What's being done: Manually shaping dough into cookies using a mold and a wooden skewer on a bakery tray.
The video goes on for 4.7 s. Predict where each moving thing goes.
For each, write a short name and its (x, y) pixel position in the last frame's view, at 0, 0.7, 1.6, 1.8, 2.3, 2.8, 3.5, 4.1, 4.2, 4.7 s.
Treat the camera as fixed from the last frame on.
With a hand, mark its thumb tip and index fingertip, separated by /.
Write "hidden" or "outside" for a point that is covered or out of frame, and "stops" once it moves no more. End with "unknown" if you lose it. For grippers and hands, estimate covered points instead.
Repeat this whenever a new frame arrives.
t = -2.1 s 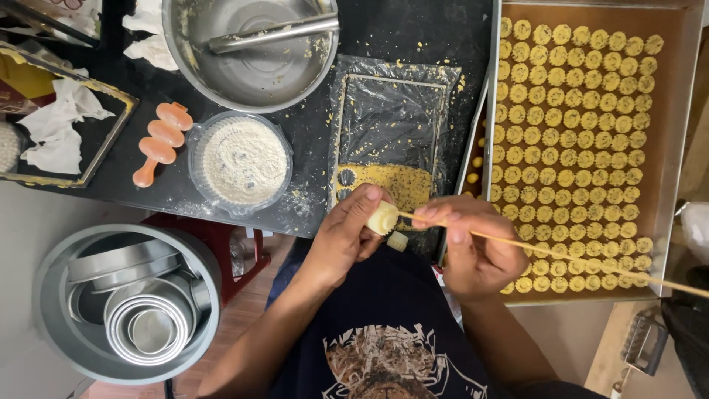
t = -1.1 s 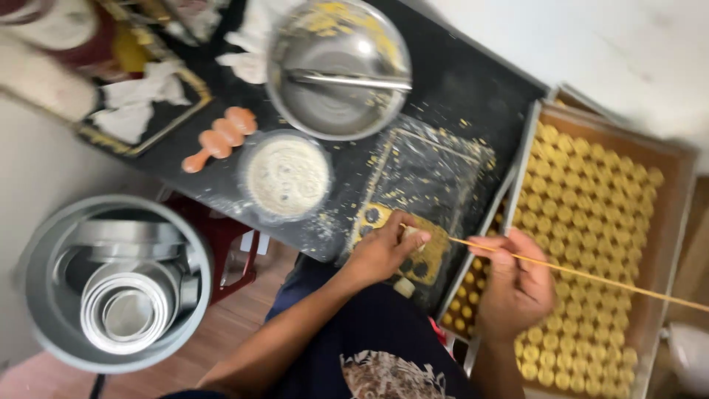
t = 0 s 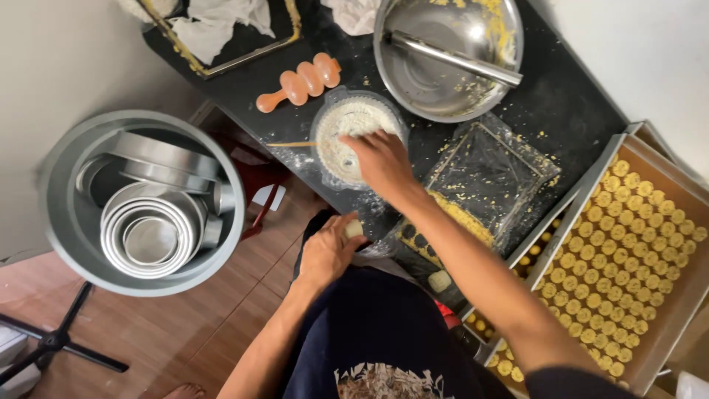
wooden skewer: (312, 144) (285, 126) (302, 116) stops
cream cookie mold plunger: (353, 228) (285, 203) (463, 224) (483, 225) (489, 216) (496, 223) (483, 231) (501, 247) (493, 247) (469, 207)
cream cookie mold cutter ring: (440, 282) (440, 282) (439, 284) (458, 268) (467, 239) (467, 231) (453, 234) (480, 251) (473, 251) (448, 210)
left hand: (365, 239)/(355, 214) (299, 212)/(287, 188) (463, 243)/(469, 214) (480, 245)/(492, 218) (485, 237)/(496, 197) (490, 242)/(503, 211) (484, 227)/(495, 218) (444, 187)/(450, 174) (439, 198)/(443, 182) (438, 207)/(445, 199)
right hand: (364, 154)/(343, 136) (304, 118)/(304, 105) (451, 276)/(475, 277) (479, 273)/(496, 262) (534, 251)/(514, 215) (507, 240)/(513, 209) (500, 243)/(495, 211) (517, 251)/(501, 231) (510, 251)/(497, 235) (466, 211)/(483, 203)

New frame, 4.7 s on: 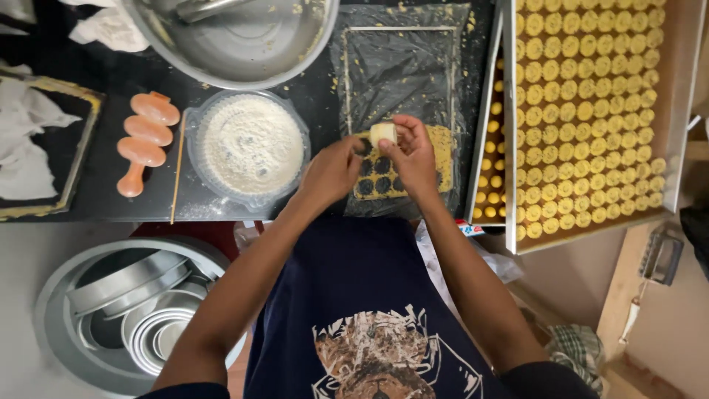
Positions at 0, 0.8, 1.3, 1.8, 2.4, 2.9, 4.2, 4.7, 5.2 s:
cream cookie mold plunger: (383, 134) (243, 129) (245, 147) (240, 150) (256, 145) (258, 143) (386, 128) (376, 131) (377, 132)
cream cookie mold cutter ring: (383, 135) (235, 133) (236, 152) (232, 155) (251, 147) (251, 146) (384, 130) (375, 132) (376, 132)
left hand: (356, 157)/(357, 144) (203, 213)/(189, 206) (210, 221)/(196, 213) (219, 194)/(202, 185) (256, 168)/(218, 151) (255, 166)/(215, 147) (342, 146)/(339, 130) (348, 145)/(357, 126) (353, 148)/(365, 125)
right hand: (382, 140)/(393, 119) (244, 138)/(242, 114) (250, 159)/(233, 128) (247, 162)/(222, 133) (267, 134)/(253, 133) (269, 131)/(252, 129) (383, 141)/(385, 111) (382, 142)/(376, 112) (379, 144)/(374, 118)

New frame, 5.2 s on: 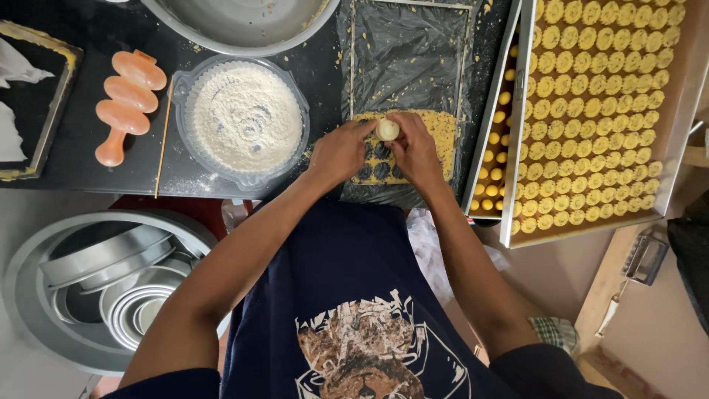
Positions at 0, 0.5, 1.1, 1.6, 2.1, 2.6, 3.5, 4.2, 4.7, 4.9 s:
cream cookie mold plunger: (388, 130) (387, 133) (386, 131) (388, 133) (386, 133) (382, 130) (389, 138) (422, 135) (428, 129) (428, 126)
cream cookie mold cutter ring: (388, 131) (387, 135) (386, 132) (388, 134) (386, 134) (382, 132) (391, 138) (425, 133) (433, 128) (432, 125)
round yellow dough cookie: hidden hidden hidden hidden hidden hidden (388, 138) (416, 137) (418, 135) (412, 135)
left hand: (361, 144)/(376, 120) (369, 146)/(377, 116) (374, 150)/(377, 117) (369, 140)/(371, 104) (396, 136)/(378, 123) (389, 139)/(374, 123) (398, 164)/(371, 111) (440, 161)/(432, 107) (438, 156)/(434, 106) (441, 152)/(435, 99)
right hand: (388, 143)/(388, 115) (394, 145)/(391, 112) (379, 143)/(387, 120) (381, 143)/(388, 122) (382, 145)/(385, 123) (377, 146)/(381, 124) (410, 128)/(385, 118) (449, 125)/(445, 128) (449, 120)/(454, 116) (449, 115)/(454, 119)

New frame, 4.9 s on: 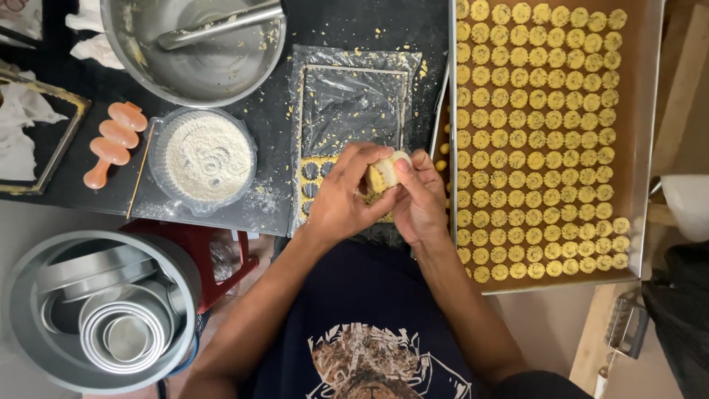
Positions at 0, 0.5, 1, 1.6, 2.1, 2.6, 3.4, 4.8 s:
round yellow dough cookie: (377, 178) (377, 167) (373, 170) (371, 170) (369, 172) (365, 173) (359, 167) (358, 170)
left hand: (396, 190)/(385, 150) (392, 188)/(380, 146) (382, 185)/(378, 163) (379, 185)/(374, 163) (385, 191)/(375, 152) (375, 185)/(372, 156) (369, 187)/(361, 143) (365, 190)/(359, 151)
right hand: (405, 162)/(410, 165) (403, 160)/(409, 154) (399, 164)/(406, 154) (399, 162)/(402, 154) (394, 163)/(407, 152) (392, 163)/(402, 152) (388, 168)/(389, 144) (385, 167)/(382, 155)

